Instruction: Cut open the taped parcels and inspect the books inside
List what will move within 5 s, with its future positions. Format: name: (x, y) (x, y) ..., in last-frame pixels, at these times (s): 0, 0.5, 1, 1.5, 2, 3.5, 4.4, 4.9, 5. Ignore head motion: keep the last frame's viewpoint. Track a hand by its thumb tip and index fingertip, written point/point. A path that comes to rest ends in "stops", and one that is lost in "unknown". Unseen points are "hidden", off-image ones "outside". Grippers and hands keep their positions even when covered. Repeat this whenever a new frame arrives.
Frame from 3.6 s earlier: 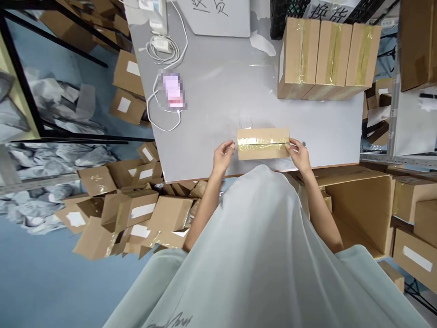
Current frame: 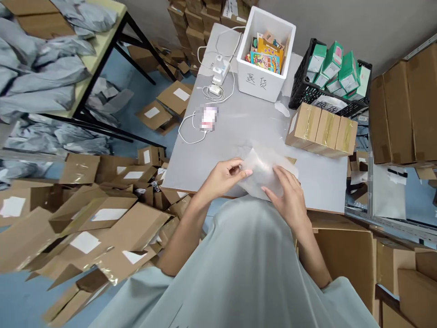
white foam pouch: (266, 173) (257, 177) (260, 174) (268, 173) (265, 185) hidden hidden (280, 171) (280, 171)
clear plastic bag: hidden hidden hidden (255, 167) (248, 167) (260, 171) (277, 176) (262, 179) (260, 179)
small pink picture books: hidden hidden hidden hidden hidden (265, 172) (289, 181) (264, 172) (258, 172)
left hand: (254, 171)/(248, 176) (239, 163)/(236, 152) (247, 176)/(246, 172) (261, 190)/(270, 184) (255, 178)/(248, 170) (256, 176)/(249, 174) (260, 176)/(256, 175) (272, 181)/(261, 183) (274, 182)/(263, 184)
right hand: (263, 186)/(267, 165) (276, 175)/(277, 172) (277, 177)/(277, 176) (264, 181)/(268, 171) (278, 179)/(269, 182) (282, 174)/(276, 169) (298, 183)/(293, 178) (279, 183)/(280, 177) (266, 187)/(268, 183)

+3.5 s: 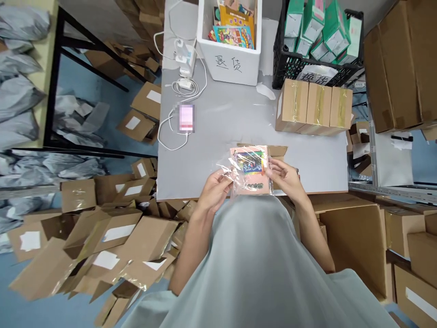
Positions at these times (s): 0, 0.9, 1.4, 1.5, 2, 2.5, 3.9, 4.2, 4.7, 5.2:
clear plastic bag: (244, 169) (265, 171) (248, 178) (245, 179) (252, 167) (251, 174) (251, 175) (257, 184) stops
small pink picture books: (250, 169) (278, 175) (249, 170) (241, 172) (250, 168) (248, 168) (262, 172) (256, 177) (252, 166) (249, 175)
left hand: (240, 177)/(234, 174) (243, 177)/(241, 174) (257, 180)/(248, 183) (259, 180)/(250, 183) (240, 168)/(235, 174) (250, 173)/(246, 176) (247, 173)/(238, 157) (255, 169)/(253, 162) (256, 175)/(259, 176) (231, 174)/(228, 174)
right hand: (268, 169)/(263, 163) (288, 176)/(284, 169) (267, 179)/(270, 171) (253, 188)/(256, 181) (271, 172)/(272, 176) (261, 172)/(260, 165) (268, 170)/(265, 172) (270, 180)/(267, 184) (263, 185)/(257, 176) (289, 173)/(289, 176)

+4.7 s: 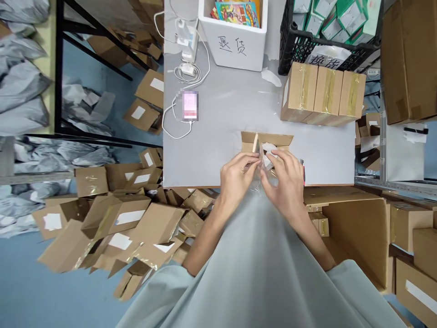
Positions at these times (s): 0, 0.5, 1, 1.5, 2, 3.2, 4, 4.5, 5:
clear plastic bag: (257, 167) (259, 167) (253, 176) (231, 172) (230, 176) (259, 160) (260, 151) (261, 158) (258, 163)
small pink picture books: (256, 151) (253, 162) (250, 169) (230, 162) (231, 170) (235, 156) (241, 153) (251, 158) (246, 163)
left hand: (259, 161)/(263, 162) (234, 158)/(231, 160) (225, 160)/(222, 163) (214, 165)/(211, 168) (221, 175)/(217, 166) (220, 147)/(217, 150) (219, 137)/(217, 143) (230, 143)/(230, 146) (224, 147)/(226, 150)
right hand: (267, 172)/(261, 161) (294, 161)/(293, 164) (311, 197)/(307, 172) (245, 155)/(251, 143) (245, 164)/(245, 166) (305, 149)/(305, 154) (300, 152)/(291, 150) (277, 156)/(274, 154) (275, 162)/(279, 155)

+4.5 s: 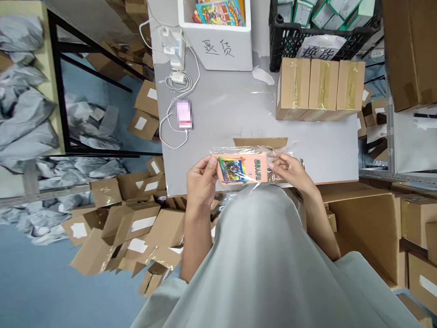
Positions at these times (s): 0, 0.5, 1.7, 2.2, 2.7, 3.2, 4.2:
clear plastic bag: (251, 168) (250, 172) (213, 162) (253, 163) (261, 162) (262, 159) (188, 167)
small pink picture books: (242, 169) (238, 173) (316, 157) (299, 160) (261, 163) (287, 163) (315, 164)
left hand: (216, 157)/(220, 157) (211, 162)/(216, 161) (192, 158)/(192, 158) (274, 172)/(278, 170) (258, 177)/(261, 169) (268, 173)/(267, 166) (239, 170)/(237, 164)
right hand: (268, 165)/(266, 161) (268, 170)/(273, 160) (321, 164)/(327, 172) (310, 169)/(310, 174) (265, 165)/(264, 165) (290, 168)/(293, 177) (315, 170)/(317, 171)

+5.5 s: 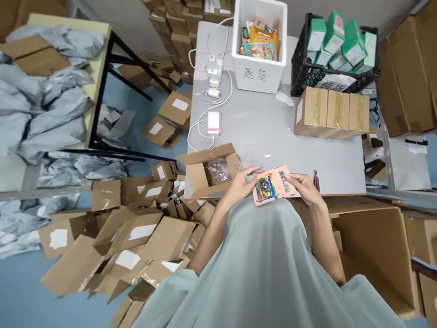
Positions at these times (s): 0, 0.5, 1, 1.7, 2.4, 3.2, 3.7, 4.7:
small pink picture books: (273, 185) (294, 174) (288, 168) (281, 160) (274, 158) (278, 167) (283, 167) (298, 166)
left hand: (261, 175)/(263, 167) (286, 173)/(282, 170) (294, 178)/(277, 165) (286, 173)/(277, 165) (278, 167)/(272, 163) (275, 169)/(269, 167) (283, 170)/(278, 166) (295, 168)/(288, 163)
right hand: (284, 176)/(286, 187) (309, 178)/(302, 171) (299, 168)/(292, 163) (285, 162)/(282, 166) (278, 160)/(277, 162) (290, 166)/(287, 163) (290, 173)/(286, 167) (302, 169)/(294, 169)

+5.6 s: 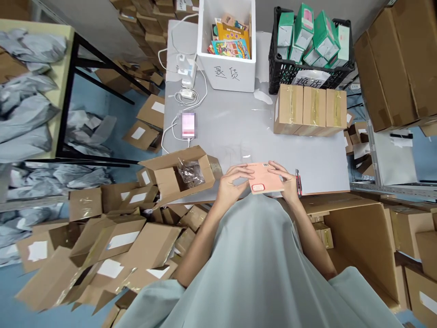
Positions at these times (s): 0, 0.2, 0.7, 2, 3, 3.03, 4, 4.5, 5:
small pink picture books: (266, 178) (256, 171) (258, 170) (259, 167) (259, 167) (259, 166) (267, 170) (248, 169) (253, 159)
left hand: (254, 178)/(252, 179) (249, 171)/(244, 165) (245, 169)/(245, 173) (255, 176)/(252, 167) (256, 173)/(252, 164) (253, 171)/(249, 162) (271, 184)/(267, 179) (250, 170)/(253, 168) (248, 167)/(247, 163)
right hand: (269, 175)/(266, 172) (266, 175)/(265, 166) (268, 170)/(265, 174) (260, 171)/(258, 171) (264, 167)/(262, 166) (265, 167)/(263, 165) unknown

